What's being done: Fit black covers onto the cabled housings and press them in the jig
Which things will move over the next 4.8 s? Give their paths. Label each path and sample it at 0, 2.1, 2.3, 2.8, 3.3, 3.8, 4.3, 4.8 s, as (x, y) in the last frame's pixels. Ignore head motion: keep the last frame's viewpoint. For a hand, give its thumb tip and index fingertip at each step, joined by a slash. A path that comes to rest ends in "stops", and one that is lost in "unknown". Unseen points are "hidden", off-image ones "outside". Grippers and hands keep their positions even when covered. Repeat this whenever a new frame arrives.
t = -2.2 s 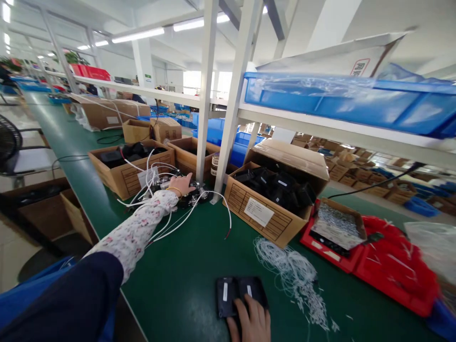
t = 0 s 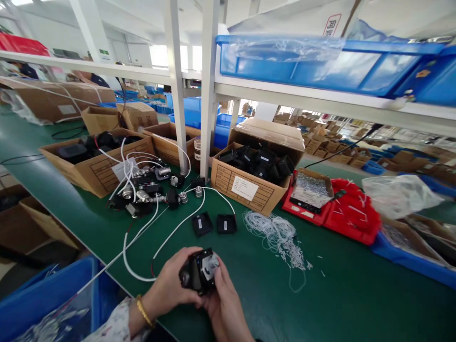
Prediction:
black housing with white cable: (202, 271) (246, 276) (247, 276) (246, 276) (253, 269) (265, 276) (256, 272) (262, 275)
thin white gasket ring: (297, 278) (297, 278) (296, 275) (319, 286) (320, 313) (322, 301) (256, 313) (264, 276)
left hand: (200, 303)/(201, 252) (250, 295)/(248, 257) (251, 296)/(248, 257) (249, 296)/(246, 252) (257, 291)/(253, 252) (265, 301)/(264, 254) (267, 303)/(263, 257) (265, 305)/(263, 256)

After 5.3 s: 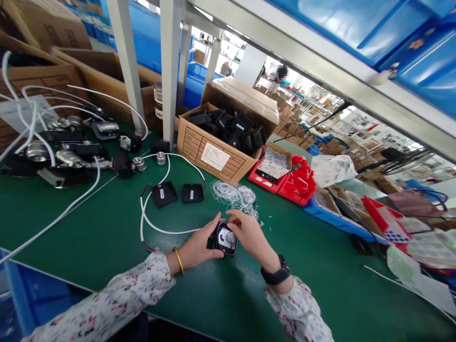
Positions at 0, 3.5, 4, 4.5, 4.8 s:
black square cover with label: (193, 193) hidden (260, 276) (226, 243) (226, 250)
black housing with white cable: (224, 238) hidden (225, 241) (220, 244) (225, 255)

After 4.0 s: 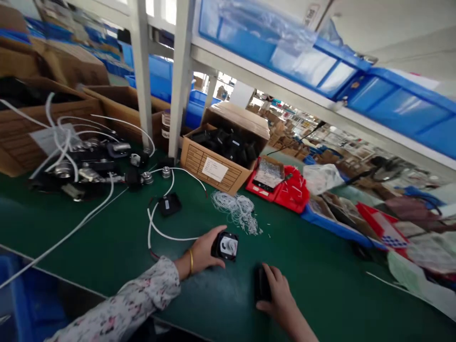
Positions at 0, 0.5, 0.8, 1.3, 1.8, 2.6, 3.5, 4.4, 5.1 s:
black square cover with label: (263, 284) (228, 248) (229, 255) (240, 250) (238, 260) (227, 231) (219, 246) (217, 261) (243, 271)
black housing with white cable: (227, 246) (221, 249) (225, 258) (230, 247) (228, 258) (224, 241) (214, 245) (215, 253) (241, 259)
left hand: (224, 271)/(225, 227) (223, 262)/(224, 223) (223, 260)/(236, 234) (232, 243)/(243, 237) (229, 253)/(252, 252) (234, 252)/(248, 227) (224, 246)/(221, 237) (217, 258)/(214, 235) (236, 272)/(246, 244)
right hand: (260, 302)/(262, 266) (223, 262)/(237, 227) (242, 252)/(237, 242) (255, 251)/(235, 245) (250, 245)/(238, 238) (249, 250)/(233, 245) (215, 258)/(224, 242) (220, 267)/(226, 245) (272, 235)/(274, 236)

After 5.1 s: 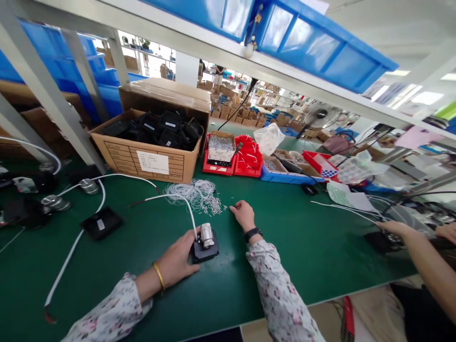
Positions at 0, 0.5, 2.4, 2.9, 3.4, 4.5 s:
black square cover with label: (206, 256) (205, 255) hidden hidden hidden (199, 245)
black housing with white cable: (205, 244) (205, 244) hidden hidden (197, 232) (199, 234)
left hand: (196, 262)/(202, 229) (201, 213)/(203, 214) unknown
right hand: (234, 207)/(236, 207) (228, 217)/(226, 219) (220, 214)/(216, 213) (218, 210)/(217, 215) (205, 252)/(200, 256) (213, 247)/(209, 249)

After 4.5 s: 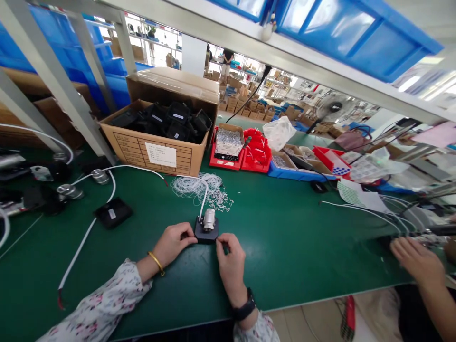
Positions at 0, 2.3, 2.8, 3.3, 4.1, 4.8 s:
black square cover with label: (207, 238) hidden hidden (294, 239) stops
black housing with white cable: (207, 228) hidden hidden (302, 237) stops
black housing with white cable: (51, 199) (41, 199) hidden outside (167, 239) (166, 237)
thin white gasket ring: hidden hidden hidden hidden (197, 200) (209, 176)
left hand: (197, 239)/(192, 242) (47, 209)/(34, 188) unknown

